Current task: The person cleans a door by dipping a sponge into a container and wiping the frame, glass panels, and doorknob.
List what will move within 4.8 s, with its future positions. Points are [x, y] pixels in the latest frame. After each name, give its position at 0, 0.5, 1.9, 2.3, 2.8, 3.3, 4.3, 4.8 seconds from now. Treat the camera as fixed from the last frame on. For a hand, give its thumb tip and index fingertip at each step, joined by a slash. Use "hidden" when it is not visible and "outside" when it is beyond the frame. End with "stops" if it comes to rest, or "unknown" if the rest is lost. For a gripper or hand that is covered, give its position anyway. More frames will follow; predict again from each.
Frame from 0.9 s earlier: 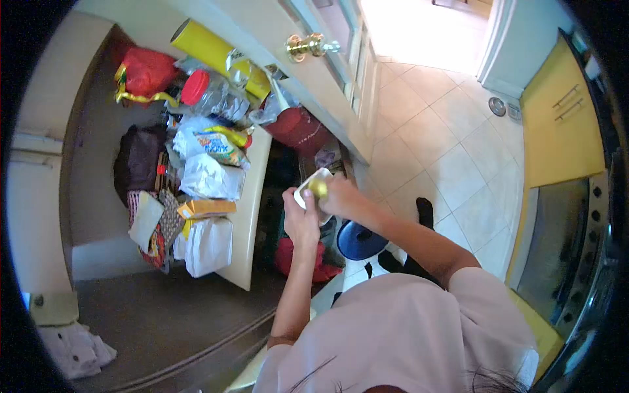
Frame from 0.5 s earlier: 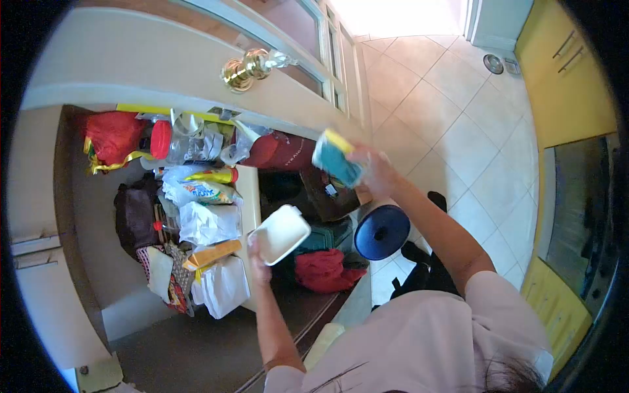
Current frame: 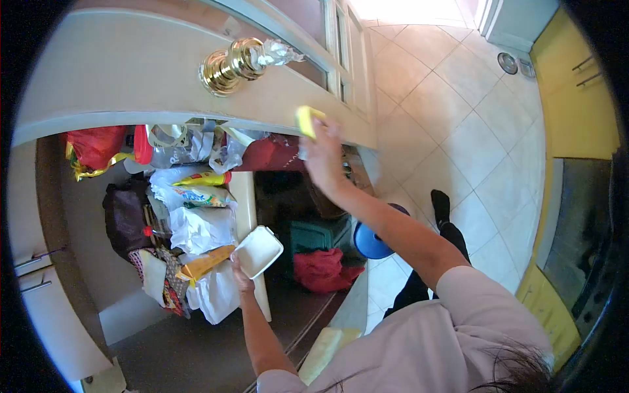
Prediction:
yellow and green sponge: [308, 126] [251, 101] [203, 128] [169, 135] [157, 107] [103, 75] [195, 42] [179, 81]
right hand: [304, 135]/[308, 115] [266, 108]/[270, 89] [220, 148]/[197, 130] [188, 153]/[176, 128] [150, 90]/[162, 72] [94, 78]/[99, 58] [211, 58]/[196, 48] [243, 115]/[235, 102]

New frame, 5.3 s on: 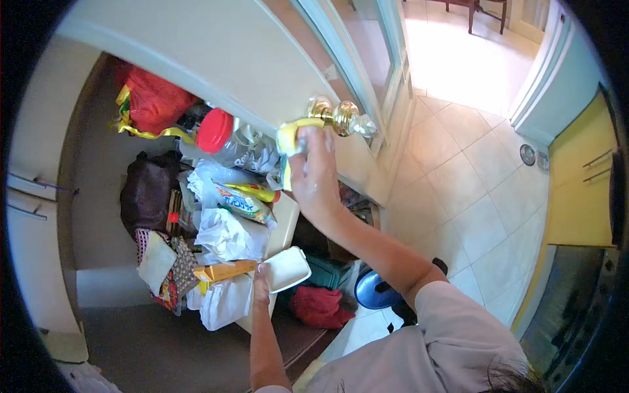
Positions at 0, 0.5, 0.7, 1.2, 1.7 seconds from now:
yellow and green sponge: [292, 143] [300, 94] [304, 91] [328, 155] [375, 183]
right hand: [301, 154]/[300, 135] [300, 82]/[310, 75] [296, 80]/[307, 73] [331, 177]/[338, 157] [371, 193]/[374, 182]

